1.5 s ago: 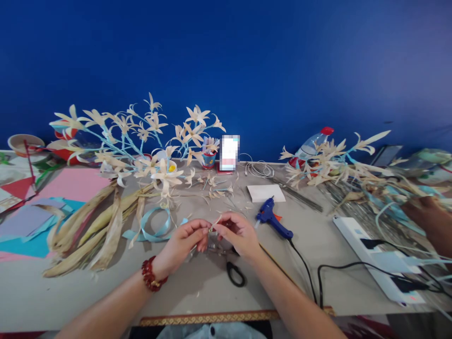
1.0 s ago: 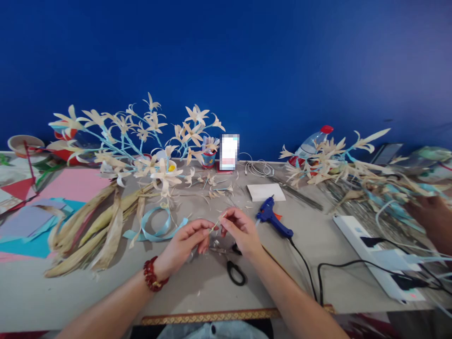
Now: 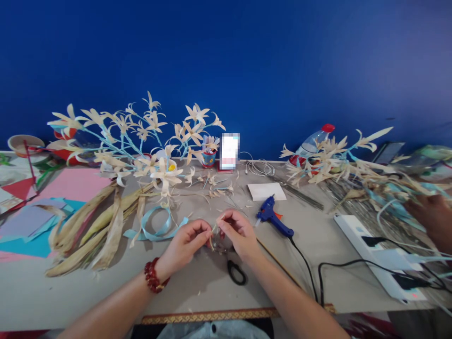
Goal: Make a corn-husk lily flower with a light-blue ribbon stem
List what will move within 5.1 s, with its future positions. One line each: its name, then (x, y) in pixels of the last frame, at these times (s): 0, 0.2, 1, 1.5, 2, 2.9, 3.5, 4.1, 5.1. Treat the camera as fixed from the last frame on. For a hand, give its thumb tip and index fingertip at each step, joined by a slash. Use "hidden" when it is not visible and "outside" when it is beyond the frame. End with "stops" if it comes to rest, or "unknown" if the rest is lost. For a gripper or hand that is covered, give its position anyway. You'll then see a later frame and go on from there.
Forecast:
left hand: (212, 231)/(212, 240) (209, 227)/(213, 236) (211, 229)/(209, 231) (207, 229)/(213, 226) (205, 229)/(206, 232) (207, 230)/(207, 231) (208, 228)/(207, 229) (209, 228)/(211, 230) (209, 229)/(211, 226)
right hand: (218, 221)/(220, 224) (219, 220)/(221, 222) (224, 220)/(226, 222) (218, 232)/(213, 233) (216, 233)/(212, 233) (211, 230)/(211, 234) (213, 235)/(210, 232) (216, 232)/(213, 233) (219, 229)/(217, 231)

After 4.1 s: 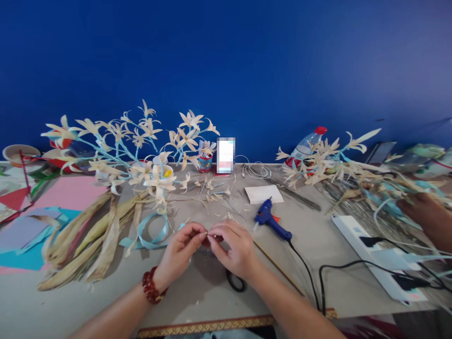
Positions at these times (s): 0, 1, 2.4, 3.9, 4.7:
thin twisted corn-husk strip: (208, 234) (209, 233) (200, 244) (208, 235) (209, 233)
left hand: (205, 234)/(207, 236) (205, 235)/(208, 232) (206, 233)/(206, 241) (206, 234)/(204, 246) (206, 235)/(202, 244)
right hand: (212, 237)/(209, 239) (215, 234)/(214, 237) (210, 236)/(205, 237) (217, 230)/(214, 233) (219, 229)/(217, 232)

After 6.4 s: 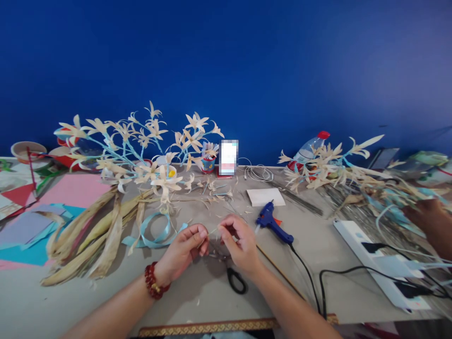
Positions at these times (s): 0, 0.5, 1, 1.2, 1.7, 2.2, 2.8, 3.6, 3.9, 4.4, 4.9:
narrow corn-husk sliver: hidden hidden hidden hidden hidden hidden hidden hidden hidden (232, 215) (205, 242)
left hand: (208, 232)/(206, 241) (207, 232)/(206, 240) (208, 235)/(208, 240) (208, 234)/(207, 238) (209, 236)/(207, 234) (208, 234)/(208, 235) (210, 239)/(208, 244) (208, 231)/(206, 234) (206, 230)/(203, 233) stops
right hand: (221, 229)/(219, 232) (222, 230)/(217, 226) (217, 237)/(211, 236) (216, 238)/(213, 239) (213, 239)/(211, 241) (214, 241)/(207, 241) (213, 237)/(212, 241) (247, 214)/(247, 216) (242, 213)/(244, 210) (240, 217)/(240, 217) (209, 245)/(207, 245)

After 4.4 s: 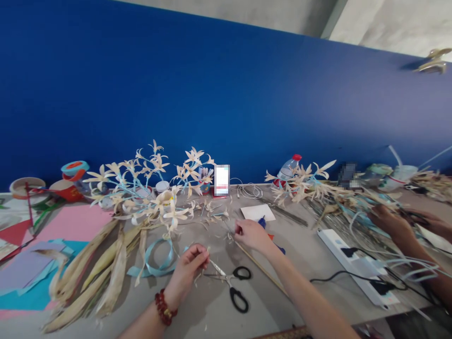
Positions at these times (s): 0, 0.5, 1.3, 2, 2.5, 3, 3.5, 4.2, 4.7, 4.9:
narrow corn-husk sliver: (230, 234) (209, 263) (207, 260) (203, 269) stops
right hand: (237, 235)/(237, 236) (213, 266)/(211, 266) (213, 256)/(212, 259) (213, 267)/(210, 274) stops

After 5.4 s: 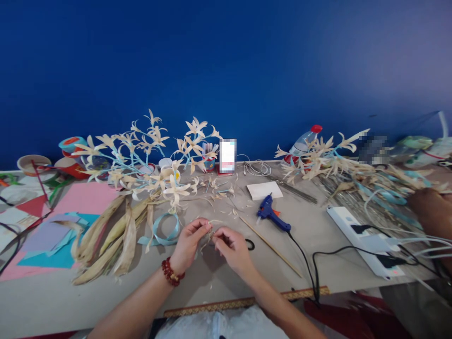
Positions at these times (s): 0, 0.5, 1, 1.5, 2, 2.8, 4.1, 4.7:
thin twisted corn-husk strip: (213, 225) (211, 225) (213, 226) (212, 228) (216, 228) (216, 230) (229, 244) (229, 238)
left hand: (210, 225)/(210, 225) (211, 226)/(211, 228) (212, 227)/(213, 228) (209, 231)/(214, 232) (212, 230)/(215, 230) (216, 232)/(215, 234) (230, 247)/(229, 248) (226, 242)/(232, 243)
right hand: (215, 239)/(214, 244) (217, 227)/(209, 225) (218, 229)/(212, 229) (215, 229)/(213, 234) (220, 224)/(219, 228) (218, 228)/(217, 234) (231, 242)/(232, 245) (232, 236)/(233, 239)

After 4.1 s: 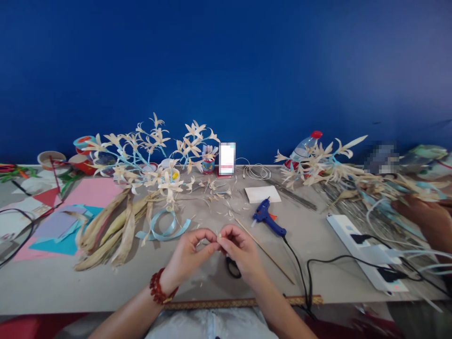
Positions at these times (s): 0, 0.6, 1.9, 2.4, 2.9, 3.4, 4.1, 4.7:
thin twisted corn-husk strip: (218, 240) (218, 235) (212, 231) (210, 232) (209, 229) (211, 227) stops
blue hot glue gun: hidden hidden (266, 212) (264, 214) (278, 206) (288, 217) (249, 251) (248, 251)
left hand: (218, 244)/(218, 245) (216, 238)/(221, 240) (210, 234)/(213, 239) (208, 235)/(211, 242) (207, 233)/(210, 240) (210, 231)/(213, 237) (212, 233)/(213, 240) (213, 234)/(214, 241)
right hand: (219, 238)/(221, 242) (221, 232)/(222, 236) (261, 223)/(261, 217) (268, 225)/(271, 214) (280, 212)/(277, 209) (277, 226)/(272, 224) (244, 262)/(242, 255) (245, 260)/(243, 247)

